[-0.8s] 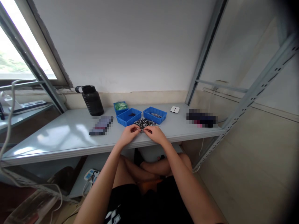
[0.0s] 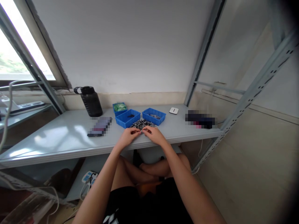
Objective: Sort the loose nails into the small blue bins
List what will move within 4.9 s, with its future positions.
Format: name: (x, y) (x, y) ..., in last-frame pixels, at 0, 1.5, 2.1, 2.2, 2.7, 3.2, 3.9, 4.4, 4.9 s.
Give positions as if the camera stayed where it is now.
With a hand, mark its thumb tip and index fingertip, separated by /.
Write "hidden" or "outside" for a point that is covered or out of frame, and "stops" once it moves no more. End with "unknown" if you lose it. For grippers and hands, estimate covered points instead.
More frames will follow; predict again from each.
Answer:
small bunch of silver nails: (143, 130) (145, 129) (154, 118) (154, 117) hidden hidden hidden hidden hidden
left hand: (141, 132)/(141, 133) (139, 130)/(139, 134) (139, 130)/(139, 133) (139, 130)/(139, 133) (139, 131)/(140, 132) (137, 128)/(138, 131) (135, 130)/(136, 129) stops
right hand: (143, 131)/(142, 131) (145, 129)/(144, 131) (153, 122)/(155, 115) (153, 122)/(156, 114) (152, 123)/(150, 123) (147, 129)/(145, 129) (147, 129)/(145, 130) (144, 133)/(142, 133) (142, 136)/(140, 135)

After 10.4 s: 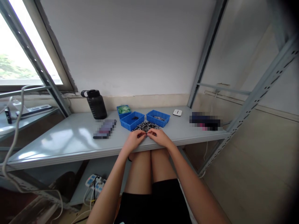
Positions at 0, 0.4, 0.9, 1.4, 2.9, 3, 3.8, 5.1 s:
small bunch of black nails: (145, 134) (145, 134) (144, 134) (132, 121) hidden hidden hidden hidden
left hand: (146, 135)/(147, 135) (146, 135)/(147, 135) (144, 134)/(146, 135) (132, 121)/(132, 121) (143, 133)/(144, 135) (143, 132)/(144, 135) (146, 131)/(148, 133) (147, 132)/(147, 133)

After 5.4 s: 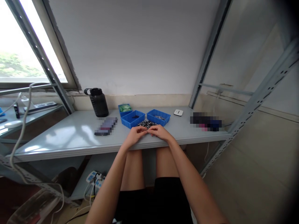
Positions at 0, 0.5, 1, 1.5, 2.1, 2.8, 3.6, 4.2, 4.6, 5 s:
small bunch of silver nails: (148, 131) (148, 129) (148, 129) (148, 129) (148, 131) (149, 129) (151, 128) (157, 118) (158, 117) hidden
right hand: (148, 131)/(147, 134) (148, 129)/(147, 132) (148, 131)/(148, 132) (148, 131)/(147, 133) (148, 132)/(148, 133) (149, 129)/(148, 132) (151, 128)/(150, 132) (156, 121)/(158, 114) (156, 121)/(160, 113) (155, 122)/(155, 119)

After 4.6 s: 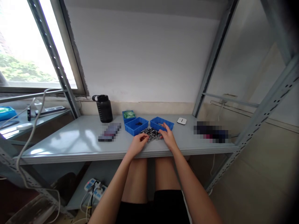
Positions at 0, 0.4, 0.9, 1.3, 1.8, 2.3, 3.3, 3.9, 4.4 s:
right hand: (160, 129)/(164, 121) (159, 130)/(158, 127) (154, 138)/(152, 140) (153, 141)/(151, 140) (153, 141)/(151, 141) (153, 140)/(151, 140) (152, 140)/(149, 139) (153, 139)/(149, 139) (149, 139)/(148, 140)

